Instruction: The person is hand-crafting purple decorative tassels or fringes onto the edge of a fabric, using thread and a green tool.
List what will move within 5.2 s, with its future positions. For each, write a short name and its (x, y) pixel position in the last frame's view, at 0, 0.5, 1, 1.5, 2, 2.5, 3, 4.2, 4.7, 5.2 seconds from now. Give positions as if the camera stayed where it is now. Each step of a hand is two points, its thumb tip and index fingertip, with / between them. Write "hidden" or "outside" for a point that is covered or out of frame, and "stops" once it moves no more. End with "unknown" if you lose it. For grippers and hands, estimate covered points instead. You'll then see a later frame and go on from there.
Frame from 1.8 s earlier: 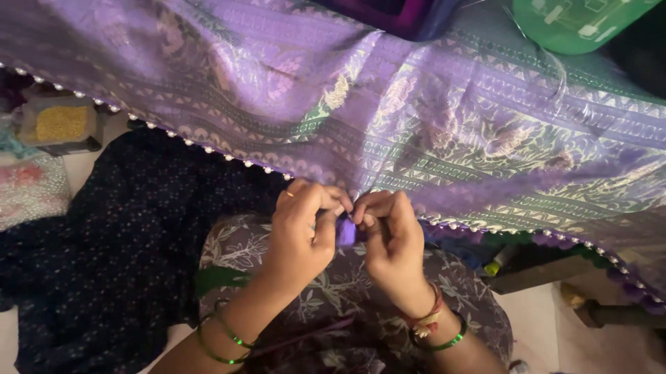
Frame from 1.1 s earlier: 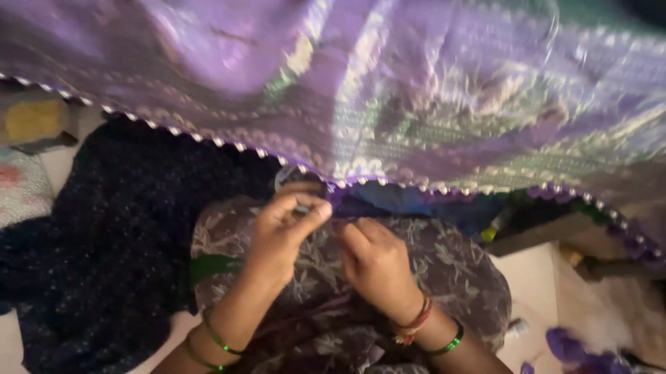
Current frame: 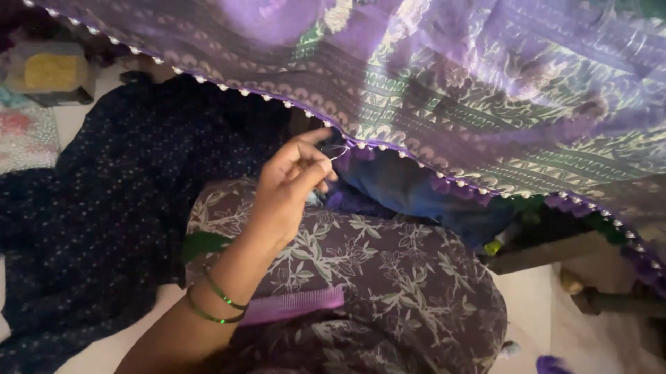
black-handled scissors: (397, 299) (390, 253) (385, 231) (384, 237) (392, 243) (383, 233) (450, 234) (390, 178) (431, 260) (427, 301)
purple saree with beaded edge: (369, 73) (369, 73) (369, 73) (369, 73) (369, 73) (369, 73) (370, 38) (380, 46) (380, 46) (369, 60)
left hand: (325, 166)/(324, 165) (319, 158)/(315, 160) (323, 163)/(317, 167) (320, 161)/(317, 164) (325, 144)/(326, 145) (329, 150)/(329, 153) (357, 133)/(359, 135) (343, 155)/(351, 156) (343, 166)/(342, 131) (330, 147)/(346, 154)
right hand: (443, 362)/(446, 340) (416, 314)/(413, 300) (398, 294)/(399, 287) (388, 302)/(395, 292) (404, 302)/(405, 298) (390, 298)/(395, 289) (453, 297)/(456, 282) (414, 227)/(446, 210) (463, 298)/(457, 275) (471, 316)/(457, 298)

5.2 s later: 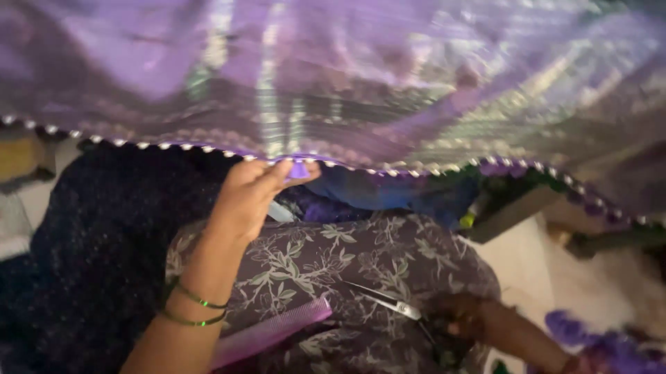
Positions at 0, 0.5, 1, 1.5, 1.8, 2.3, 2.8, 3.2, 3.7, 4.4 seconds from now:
black-handled scissors: (406, 309) (412, 322) stops
pink comb: (271, 331) (271, 331) (271, 331) (271, 331) (265, 346) (412, 226) (458, 281) (566, 325) (539, 318) (510, 310)
green thread bundle: (191, 266) (191, 266) hidden hidden hidden (181, 256) (275, 224) (356, 264) (443, 307) (446, 301)
purple saree with beaded edge: (307, 78) (359, 112) stops
left hand: (287, 162)/(306, 168) (258, 189)/(269, 178) (263, 205)/(273, 197) (233, 279)/(236, 276) (211, 256)/(210, 249) (169, 243)/(158, 241) (294, 214)/(295, 207) (486, 263)/(488, 257) (425, 307)/(427, 305) (422, 305)/(426, 303)
right hand: (453, 321)/(439, 303) (428, 302)/(426, 285) (417, 296)/(422, 288) (395, 307)/(394, 294) (305, 317)/(284, 304) (418, 254)/(421, 244) (475, 329)/(474, 308) (551, 355)/(551, 348) (522, 353)/(524, 350) (496, 355)/(497, 349)

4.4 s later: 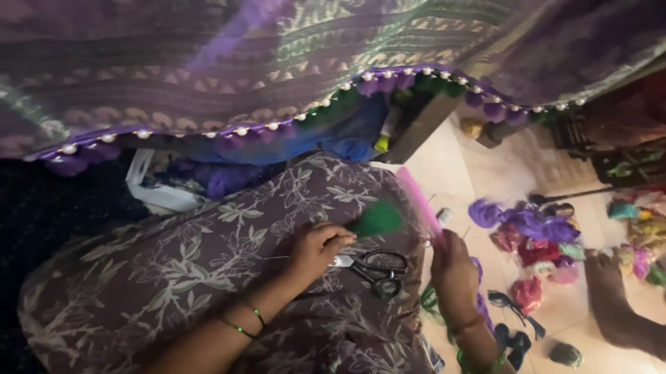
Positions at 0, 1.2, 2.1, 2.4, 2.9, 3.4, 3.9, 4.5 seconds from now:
pink comb: (423, 208) (220, 328) stops
green thread bundle: (375, 220) (282, 282) (310, 236) (321, 211) (286, 214) (240, 217) (237, 217) (232, 217)
purple saree with beaded edge: (208, 64) (208, 64) (206, 46) (199, 42) (200, 47) (193, 47) (205, 54) (202, 47)
left hand: (346, 240)/(349, 236) (278, 264)/(272, 236) (254, 175)/(253, 164) (256, 181)/(254, 169) (255, 194)/(251, 183) (238, 186)/(258, 188) (262, 186)/(266, 185) (245, 180)/(262, 189)
right hand: (426, 250)/(426, 244) (285, 263)/(268, 249) (333, 207)/(330, 201) (324, 194)/(323, 191) (303, 187)/(301, 184) (272, 190)/(268, 183) (288, 207)/(279, 196) (270, 181)/(272, 172)

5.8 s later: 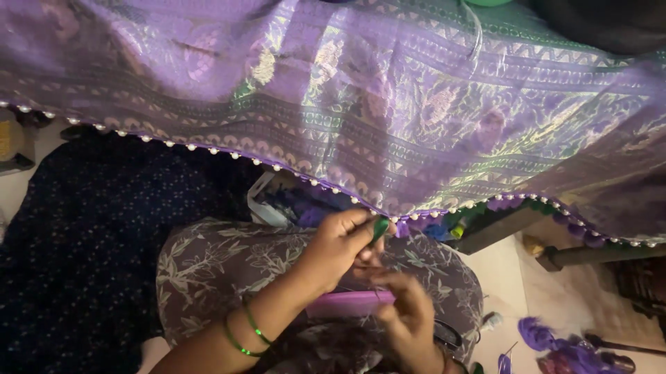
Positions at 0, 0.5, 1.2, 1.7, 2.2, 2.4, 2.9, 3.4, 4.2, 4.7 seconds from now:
green thread bundle: (379, 230) (368, 230) (383, 232) (369, 244) (369, 222) (367, 231) (377, 235) hidden hidden hidden
purple saree with beaded edge: (349, 106) (343, 105) (341, 100) (340, 106) (337, 104) (343, 103) (336, 104) (331, 98) (340, 91) (354, 100)
left hand: (380, 228)/(393, 231) (360, 228)/(358, 220) (377, 205)/(385, 214) (367, 224)/(366, 225) (366, 220)/(376, 224) (358, 227)/(361, 214) (377, 216)/(382, 220) (367, 228)/(362, 214) (379, 207)/(380, 206) (386, 208)/(385, 205)
right hand: (379, 299)/(376, 281) (385, 211)/(372, 216) (390, 248)/(371, 260) (360, 273)/(355, 283) (382, 211)/(367, 213) (383, 208)/(373, 214) (380, 243)/(373, 238) (375, 206)/(362, 211) (521, 256)/(516, 244) (551, 273)/(534, 258)

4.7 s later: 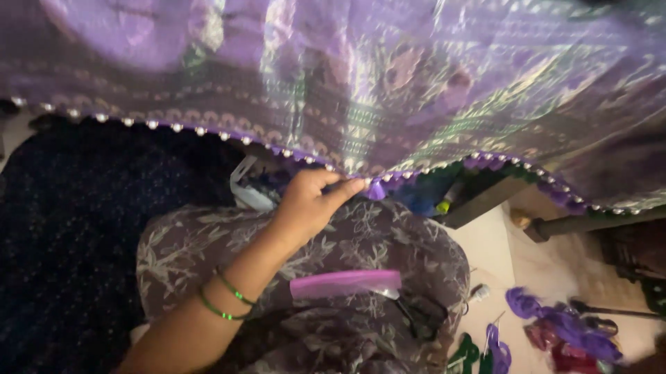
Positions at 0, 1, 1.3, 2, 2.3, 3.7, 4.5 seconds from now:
pink comb: (346, 284) (407, 210) (405, 204) (314, 280) stops
green thread bundle: hidden (339, 194) (338, 191) (338, 206) (347, 211) hidden (342, 204)
purple saree with beaded edge: (317, 75) (301, 65) (300, 66) (291, 75) (308, 86) (293, 78) (298, 78)
left hand: (360, 185)/(360, 182) (353, 182)/(355, 182) (351, 182)/(353, 182) (341, 210)/(349, 213) (336, 213)/(329, 195) (343, 193)/(344, 190) (331, 187)/(343, 190)
right hand: (530, 237)/(513, 225) (393, 227)/(377, 206) (393, 220)/(374, 203) (366, 203)/(358, 197) (353, 198)/(340, 208) (429, 68)/(427, 81) (506, 257)/(496, 256)

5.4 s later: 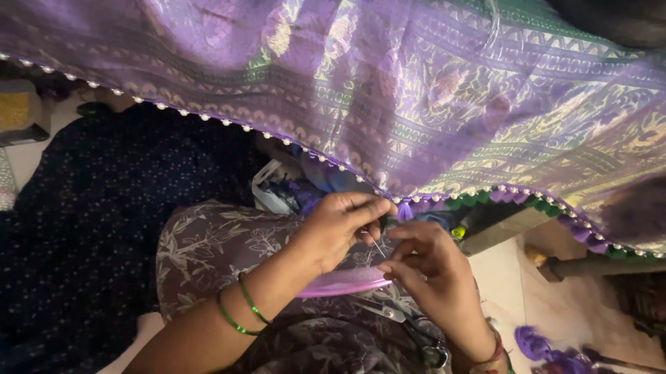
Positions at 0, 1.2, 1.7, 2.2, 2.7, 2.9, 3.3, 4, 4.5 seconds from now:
green thread bundle: (382, 221) (347, 204) (363, 229) (343, 213) (370, 212) (379, 211) (344, 216) (382, 203) (378, 205)
left hand: (382, 205)/(392, 212) (368, 196)/(369, 188) (375, 206)/(381, 203) (370, 210)/(365, 201) (375, 210)/(377, 208) (372, 216)/(376, 207) (369, 212)/(364, 204) (379, 209)/(375, 202) (369, 201)/(363, 203)
right hand: (384, 264)/(393, 229) (377, 179)/(368, 172) (389, 213)/(393, 199) (394, 213)/(371, 200) (383, 207)/(384, 194) (409, 218)/(407, 208) (382, 205)/(363, 190) (394, 204)/(391, 203) (384, 203)/(381, 203)

